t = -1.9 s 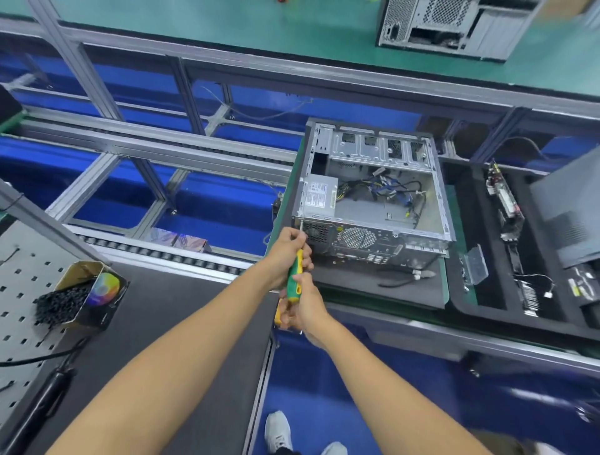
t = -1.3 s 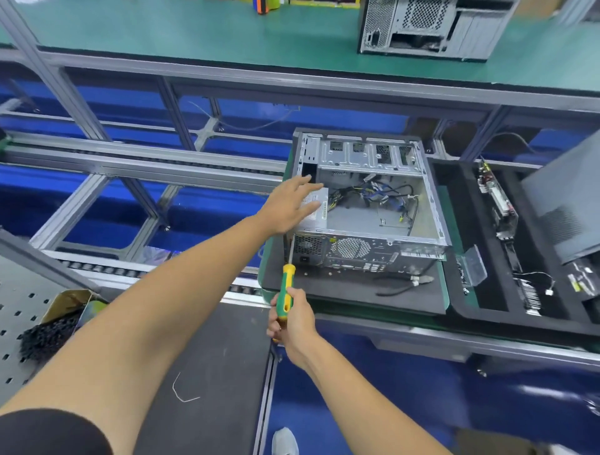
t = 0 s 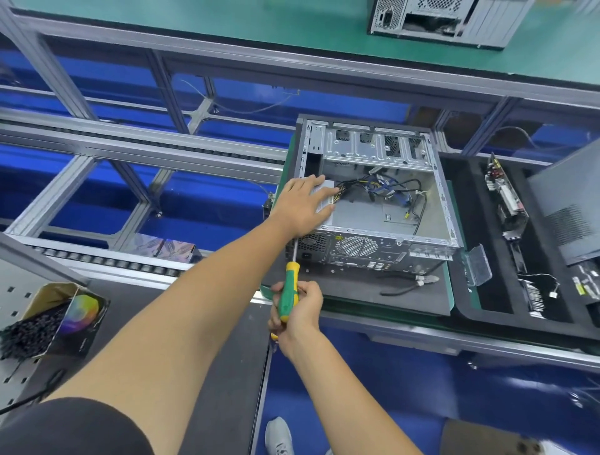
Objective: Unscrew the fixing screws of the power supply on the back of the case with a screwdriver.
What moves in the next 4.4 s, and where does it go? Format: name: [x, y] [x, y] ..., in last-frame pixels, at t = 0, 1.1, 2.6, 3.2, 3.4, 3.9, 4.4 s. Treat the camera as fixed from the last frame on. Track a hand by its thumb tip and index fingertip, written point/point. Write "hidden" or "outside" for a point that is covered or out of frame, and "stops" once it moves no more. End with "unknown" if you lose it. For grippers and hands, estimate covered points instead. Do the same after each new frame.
left hand: [332, 203]/[335, 189] [297, 235]/[304, 244] [292, 278]/[285, 289] [287, 274]/[288, 282] [301, 285]/[290, 281] [279, 280]/[285, 277] [296, 287]/[282, 288]
right hand: [292, 287]/[272, 292] [285, 278]/[273, 281] [290, 282]/[286, 294] [312, 238]/[292, 235] [313, 235]/[292, 235] [316, 241]/[302, 236] [301, 234]/[280, 239]

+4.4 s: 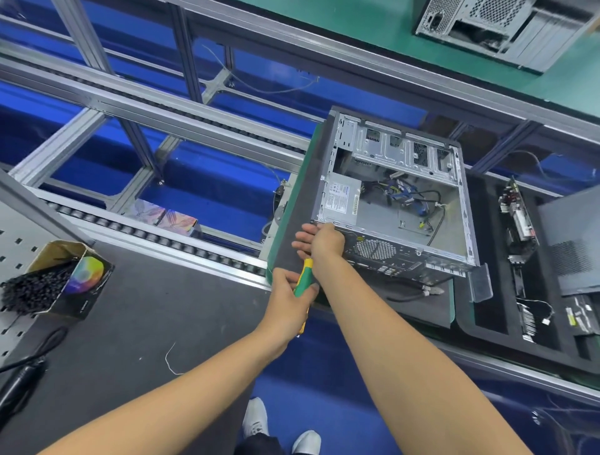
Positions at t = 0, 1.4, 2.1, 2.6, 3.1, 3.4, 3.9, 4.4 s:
green and yellow screwdriver: [307, 269] [303, 270] [298, 269] [301, 273] [300, 273] [299, 273] [283, 285] [276, 247]
left hand: [314, 281]/[300, 280] [310, 282]/[294, 285] [288, 260]/[303, 282] [294, 265]/[311, 283] [292, 267]/[299, 284] [293, 271]/[299, 287] [277, 286]/[280, 301] [279, 269]/[274, 256]
right hand: [323, 229]/[302, 231] [319, 230]/[299, 232] [318, 229]/[299, 229] [318, 230]/[301, 227] [322, 231]/[301, 227] [322, 231]/[303, 228] [325, 230]/[300, 229] [343, 232]/[316, 239]

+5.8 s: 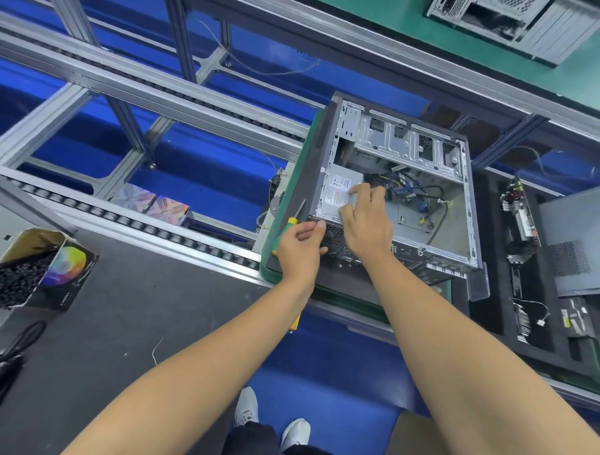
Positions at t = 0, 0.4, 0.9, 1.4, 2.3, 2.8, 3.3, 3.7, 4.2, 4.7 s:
left hand: [320, 222]/[316, 225] [318, 223]/[326, 228] [308, 258]/[302, 262] [321, 262]/[315, 256] [325, 253]/[326, 253] [337, 257]/[330, 254] [346, 267]/[339, 262] [397, 262]/[412, 268] [462, 277]/[477, 281] [497, 247]/[483, 265]
right hand: [350, 204]/[353, 194] [350, 204]/[353, 194] [348, 206]/[353, 195] [349, 204]/[353, 193] [367, 224]/[375, 209] [339, 260]/[338, 247] [367, 259]/[369, 258] [408, 268]/[407, 265] [485, 281]/[477, 276] [511, 270]/[505, 267]

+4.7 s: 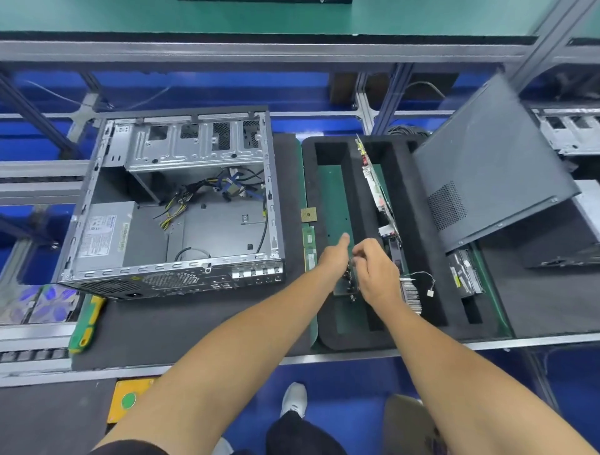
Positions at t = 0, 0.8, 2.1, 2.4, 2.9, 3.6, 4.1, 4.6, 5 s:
grey power supply unit: [109, 236] [109, 236] [109, 236] [109, 236] [109, 236] [118, 243] [120, 243] [119, 240] [119, 238]
open computer case: [180, 205] [192, 207] [188, 205] [191, 203] stops
left hand: [344, 234]/[346, 256] [180, 183]/[170, 170] [139, 194]/[126, 155] [158, 199]/[147, 166] [130, 194]/[131, 172] [146, 203]/[141, 175] [146, 203]/[144, 171] [146, 199]/[145, 163] [142, 195]/[143, 158]
right hand: [362, 257]/[355, 257] [244, 186]/[252, 171] [269, 197]/[287, 173] [275, 202]/[288, 173] [255, 193]/[286, 167] [159, 240]/[161, 248] [154, 246]/[155, 252] [158, 247]/[153, 254] [152, 246]/[148, 252]

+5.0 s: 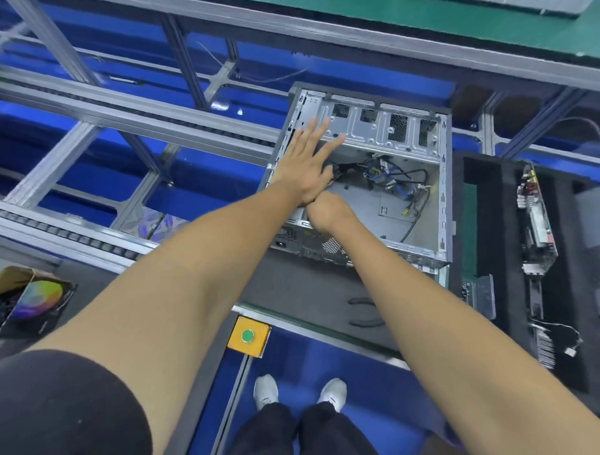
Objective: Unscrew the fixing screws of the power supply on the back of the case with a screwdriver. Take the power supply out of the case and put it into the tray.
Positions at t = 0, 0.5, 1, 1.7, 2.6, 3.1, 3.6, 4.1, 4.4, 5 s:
grey power supply unit: [298, 197] [293, 188] [306, 175] [318, 163] [328, 152] [349, 153] [317, 131] [310, 75] outside outside
left hand: [327, 165]/[340, 133] [323, 153]/[334, 116] [339, 146]/[350, 113] [345, 154]/[347, 136] [341, 138]/[340, 122] [324, 132]/[321, 132] [309, 154]/[311, 143] [337, 202]/[343, 116] [303, 122]/[281, 58] [289, 103]/[245, 65]
right hand: [317, 212]/[312, 216] [317, 211]/[313, 216] [315, 204]/[314, 210] [326, 187]/[339, 173] [328, 190]/[331, 177] [319, 178]/[348, 167] [332, 163]/[361, 159] [350, 122]/[361, 144] [384, 124]/[376, 137] [369, 178]/[359, 186]

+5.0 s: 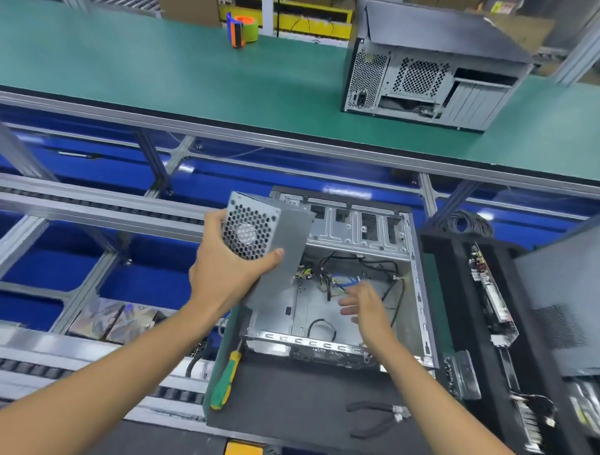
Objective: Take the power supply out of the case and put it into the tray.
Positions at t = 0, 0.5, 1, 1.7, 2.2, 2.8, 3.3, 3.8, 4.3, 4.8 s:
grey power supply unit: [267, 246] [358, 288] [368, 280] [372, 283] [304, 258] [317, 275] [330, 289] [314, 288] [309, 288] [317, 290]
black-handled cutting pliers: [382, 417] [382, 417] [382, 417] [382, 417] [382, 417] [382, 417] [379, 421] [392, 402] [412, 371] [374, 290]
left hand: [282, 251]/[236, 216] [391, 323]/[369, 269] [406, 319]/[390, 268] [408, 329]/[404, 274] [314, 238]/[284, 203] [327, 266]/[306, 224] [340, 302]/[338, 265] [325, 290]/[309, 261] [314, 291]/[291, 270] [328, 300]/[300, 286]
right hand: [352, 286]/[343, 292] [377, 253]/[370, 280] [379, 261]/[373, 275] [387, 262]/[380, 276] [369, 241]/[357, 256] [354, 327]/[348, 323] [386, 448]/[356, 389] [382, 440]/[360, 401] [408, 384]/[398, 335] [369, 304]/[373, 278]

